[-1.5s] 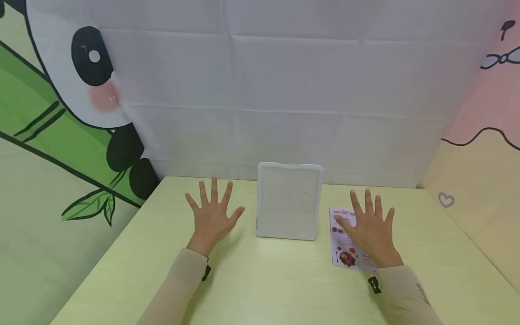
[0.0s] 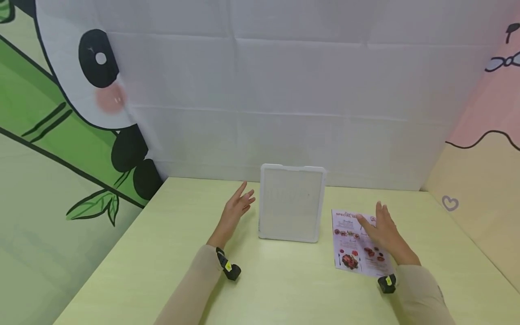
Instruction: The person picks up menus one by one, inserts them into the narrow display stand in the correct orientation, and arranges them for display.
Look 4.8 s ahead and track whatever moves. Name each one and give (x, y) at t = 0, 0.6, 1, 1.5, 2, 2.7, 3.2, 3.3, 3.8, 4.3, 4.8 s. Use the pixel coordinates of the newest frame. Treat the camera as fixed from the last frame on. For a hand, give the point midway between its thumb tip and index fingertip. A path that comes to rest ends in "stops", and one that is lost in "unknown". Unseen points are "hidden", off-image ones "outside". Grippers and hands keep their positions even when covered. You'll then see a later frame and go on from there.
printed special menu sheet: (361, 242) (361, 242) (361, 242) (360, 243) (360, 242) (359, 239) (359, 239) (360, 237) (362, 236) (361, 233) (362, 230)
left hand: (241, 188) (251, 189) (255, 191) stops
right hand: (360, 208) (364, 217) (361, 224) (360, 228) (358, 228) (356, 226) (357, 227) (358, 227) (364, 227) (364, 227) (360, 224)

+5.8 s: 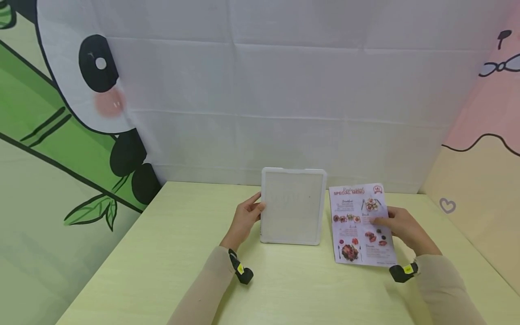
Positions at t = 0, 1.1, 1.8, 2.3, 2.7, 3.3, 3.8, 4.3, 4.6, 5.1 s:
printed special menu sheet: (362, 224) (361, 211) (363, 202) (361, 196) (358, 191) (351, 184) (342, 176) (333, 168) (332, 161) (328, 152)
right hand: (362, 217) (366, 203) (369, 192) (366, 186) (363, 182) (357, 179) (349, 174) (339, 169) (338, 162) (334, 155)

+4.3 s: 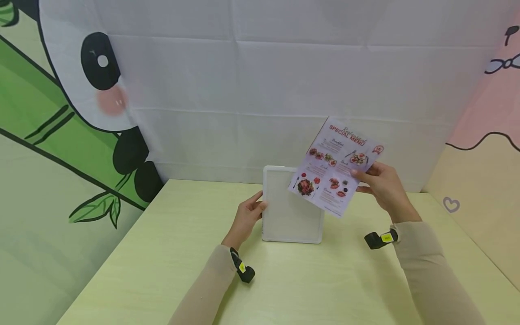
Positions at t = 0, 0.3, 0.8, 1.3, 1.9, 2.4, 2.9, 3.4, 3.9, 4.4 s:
printed special menu sheet: (336, 166) (335, 160) (331, 151) (328, 139) (326, 128) (323, 122) (322, 120) (320, 123) (319, 126) (318, 129)
right hand: (342, 167) (341, 161) (337, 153) (335, 146) (331, 135) (329, 131) (328, 130) (326, 132) (324, 135) (322, 137)

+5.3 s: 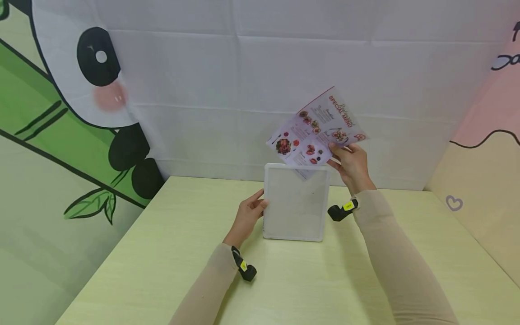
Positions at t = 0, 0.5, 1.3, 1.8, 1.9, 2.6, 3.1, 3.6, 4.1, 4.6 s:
printed special menu sheet: (317, 134) (314, 137) (313, 142) (313, 144) (312, 144) (309, 145) (309, 145) (306, 147) (304, 154) (303, 154)
right hand: (322, 141) (322, 144) (320, 146) (319, 146) (319, 146) (318, 146) (317, 145) (315, 146) (312, 153) (311, 153)

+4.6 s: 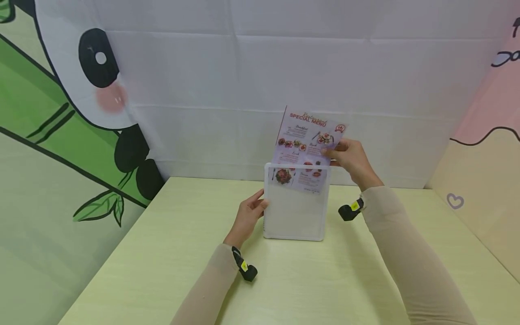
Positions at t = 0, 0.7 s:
right hand: (314, 148) (323, 135)

